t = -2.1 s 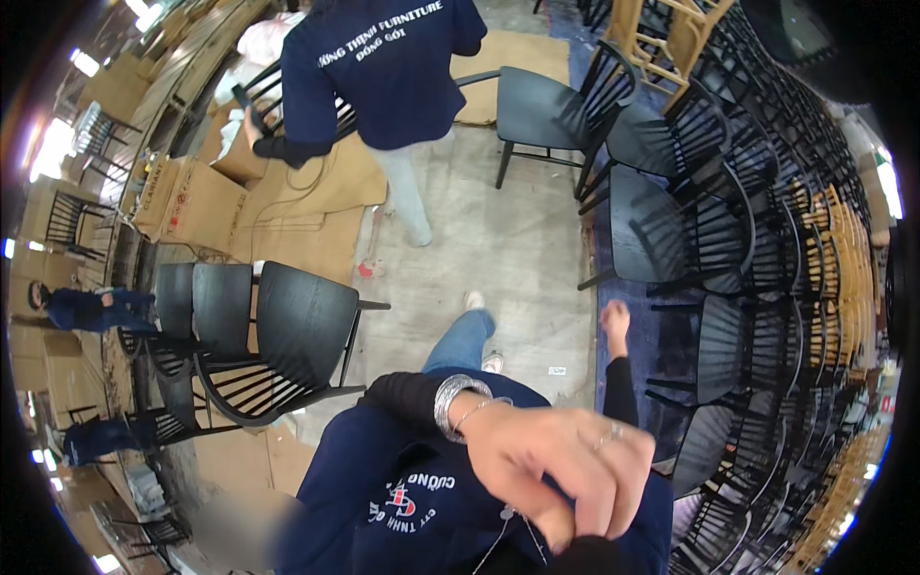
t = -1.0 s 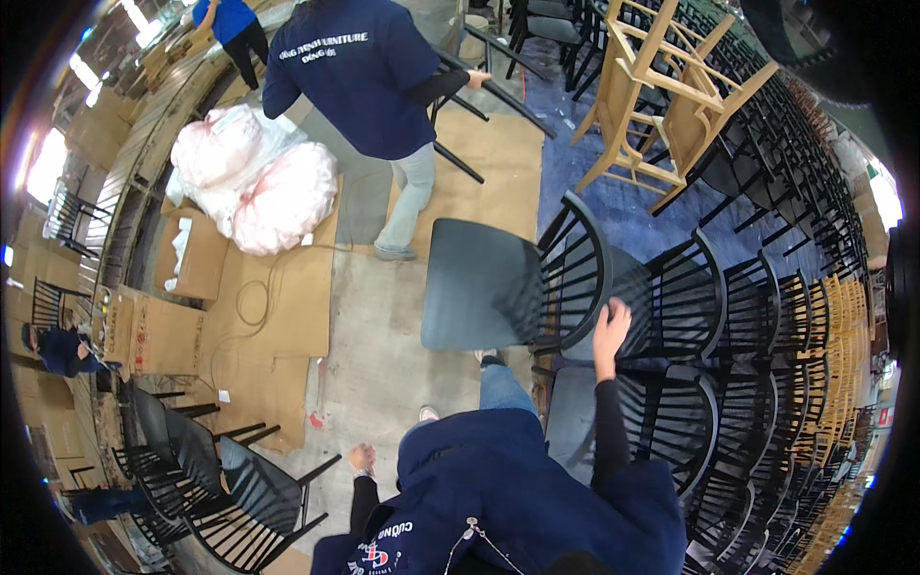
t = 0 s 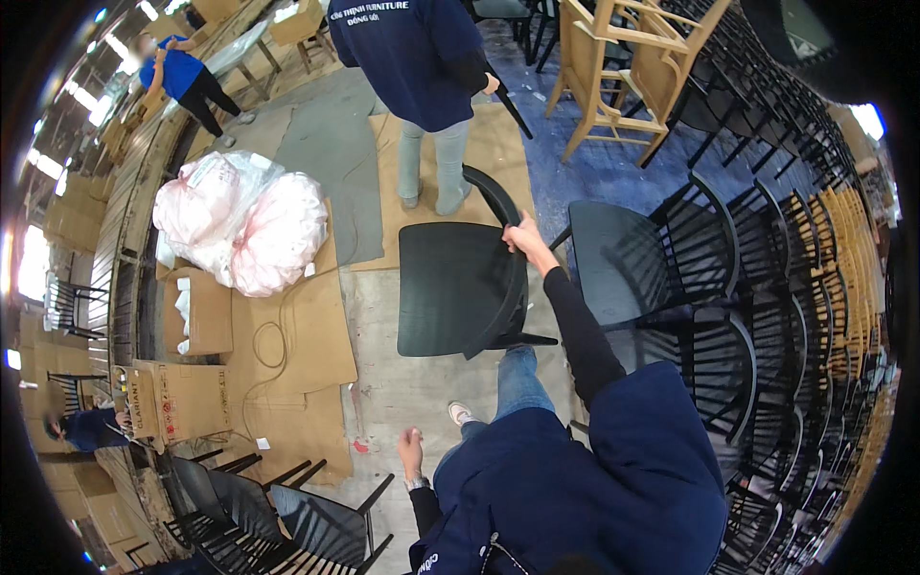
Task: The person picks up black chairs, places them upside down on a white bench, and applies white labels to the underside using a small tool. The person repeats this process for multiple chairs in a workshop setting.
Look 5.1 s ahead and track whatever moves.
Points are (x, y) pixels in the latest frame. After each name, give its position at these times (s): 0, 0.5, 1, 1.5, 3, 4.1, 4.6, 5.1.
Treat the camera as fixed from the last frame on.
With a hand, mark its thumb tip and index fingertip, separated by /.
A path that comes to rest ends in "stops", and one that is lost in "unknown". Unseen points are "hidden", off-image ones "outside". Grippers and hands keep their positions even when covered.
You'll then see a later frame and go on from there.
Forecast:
black spindle-back chair: (460, 283) (456, 331) (446, 348) (451, 390) (460, 565) outside outside outside
left hand: (416, 431)/(418, 430) (392, 379)/(398, 372) (432, 368)/(441, 360) (488, 487)/(487, 491) outside outside outside outside
right hand: (507, 236)/(520, 213) (500, 347)/(496, 311) (466, 383)/(444, 356) (484, 411)/(475, 395) outside outside outside outside

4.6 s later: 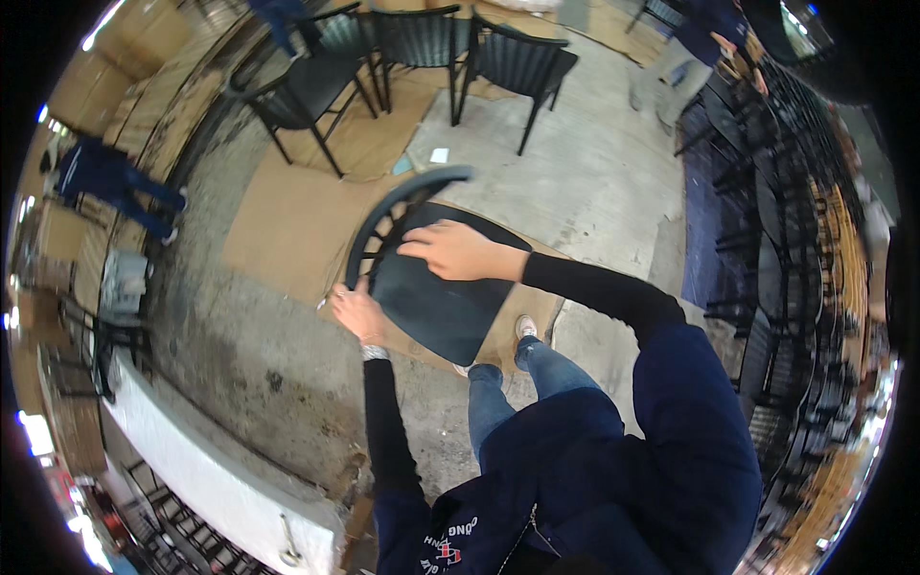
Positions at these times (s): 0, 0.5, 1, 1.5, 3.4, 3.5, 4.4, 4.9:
black spindle-back chair: (434, 280) (409, 243) stops
black spindle-back chair: (760, 361) (760, 361) (760, 361) (760, 361) (729, 342) (727, 340) (657, 374) (567, 328)
left hand: (361, 291)/(364, 279) (333, 308)/(327, 302) (509, 215)/(506, 218) (700, 201)/(695, 204) (700, 345)/(693, 339) (690, 354)/(683, 348) (632, 395)/(637, 388) (514, 272)/(496, 275)
right hand: (438, 264)/(417, 252) (654, 430)/(651, 435) (699, 322)/(696, 320) (736, 328)/(733, 327) (767, 352)/(770, 351) (765, 351)/(767, 349) (712, 400)/(713, 386) (672, 358)/(673, 347)

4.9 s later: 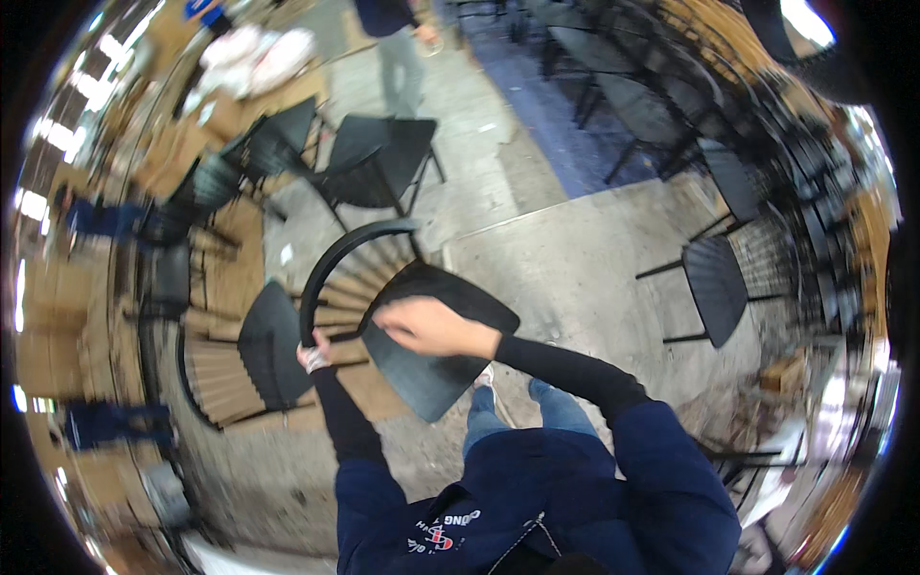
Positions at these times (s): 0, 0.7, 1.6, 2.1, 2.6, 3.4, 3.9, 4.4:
black spindle-back chair: (723, 285) (723, 285) (716, 282) (674, 300) (617, 285) (557, 241) (535, 229) (535, 229)
left hand: (316, 331)/(311, 340) (532, 318)/(530, 321) (611, 333)/(598, 335) (579, 293)/(569, 298) (581, 282)/(551, 249) (509, 214)/(498, 216) (519, 377)/(519, 379) (579, 473)/(578, 479)
right hand: (406, 333)/(396, 321) (685, 338)/(690, 331) (785, 270)/(793, 266) (746, 312)/(747, 310) (687, 281)/(685, 273) (649, 184)/(644, 175) (639, 339)/(634, 335) (441, 340)/(432, 332)

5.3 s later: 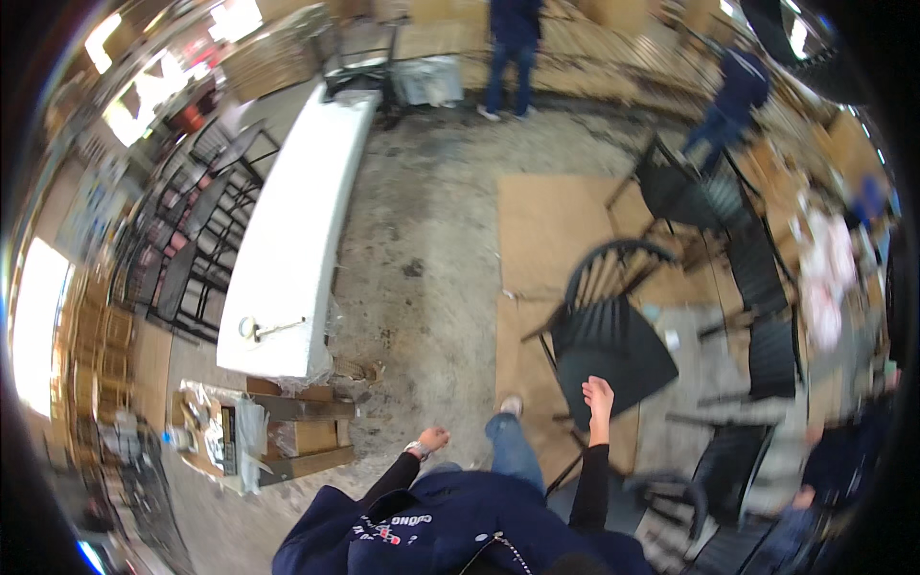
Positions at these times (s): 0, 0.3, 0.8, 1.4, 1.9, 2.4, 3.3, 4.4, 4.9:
black spindle-back chair: (611, 348) (600, 348) (600, 335) (521, 218) (417, 136) (343, 116) (328, 152) stops
left hand: (449, 436)/(446, 435) (406, 419)/(404, 419) (401, 420)/(397, 426) (426, 194)/(431, 201) (419, 24)/(415, 25) (324, 74)/(322, 77) (363, 148)/(353, 152) (491, 333)/(492, 336) (623, 450)/(625, 453)
right hand: (591, 382)/(589, 379) (595, 272)/(606, 278) (616, 261)/(618, 270) (645, 156)/(634, 151) (563, 175)/(559, 182) (421, 134)/(426, 137) (401, 124)/(402, 127) (402, 268)/(403, 270) (387, 403)/(389, 404)

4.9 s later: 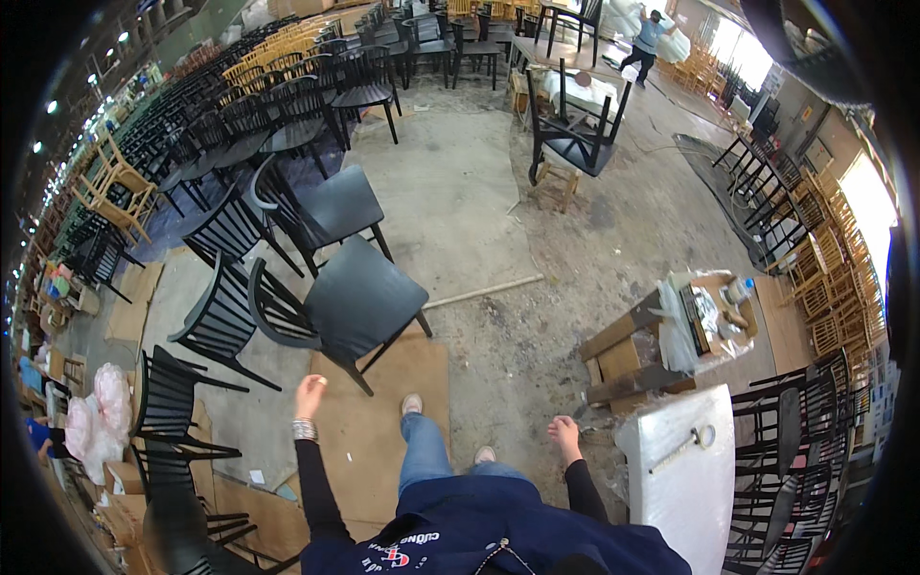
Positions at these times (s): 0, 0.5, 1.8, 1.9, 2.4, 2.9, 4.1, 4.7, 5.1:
black spindle-back chair: (352, 299) (348, 302) (427, 322) (433, 318) (497, 375) (563, 546) (688, 543) (671, 536) (673, 532)
left hand: (321, 381)/(319, 377) (265, 298)/(253, 301) (355, 313)/(371, 330) (357, 306)/(367, 321) (373, 256)/(376, 265) outside outside outside (590, 560)/(592, 546)
right hand: (555, 422)/(553, 421) (485, 425)/(489, 427) (388, 319)/(391, 320) (387, 310)/(391, 311) (477, 542)/(500, 543) outside outside outside (575, 573)/(578, 570)

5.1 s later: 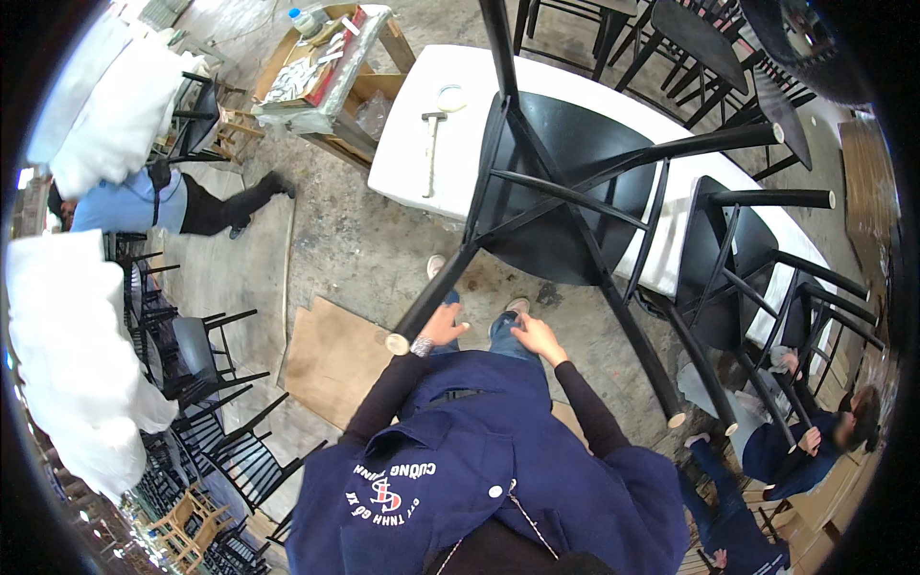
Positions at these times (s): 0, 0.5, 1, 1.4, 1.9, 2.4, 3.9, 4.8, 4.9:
small hammer: (431, 148) (431, 148) (431, 148) (431, 148) (450, 152) (413, 125) (376, 134) stops
small blade with taped handle: hidden hidden hidden hidden (287, 120) (292, 123) (293, 186) (272, 167) (257, 154)
left hand: (467, 325)/(460, 310) (334, 263)/(331, 267) (288, 177)/(292, 180) (276, 105)/(275, 108) (283, 125)/(283, 127) (288, 127)/(290, 127) (284, 195)/(287, 196) (263, 178)/(264, 178) (255, 171)/(255, 170)
right hand: (512, 330)/(519, 321) (376, 273)/(384, 264) (390, 160)/(394, 159) (407, 125)/(412, 125) (446, 166)/(460, 157) (406, 140)/(415, 147) (309, 84)/(311, 83) (283, 112)/(282, 110) (267, 129)/(264, 128)

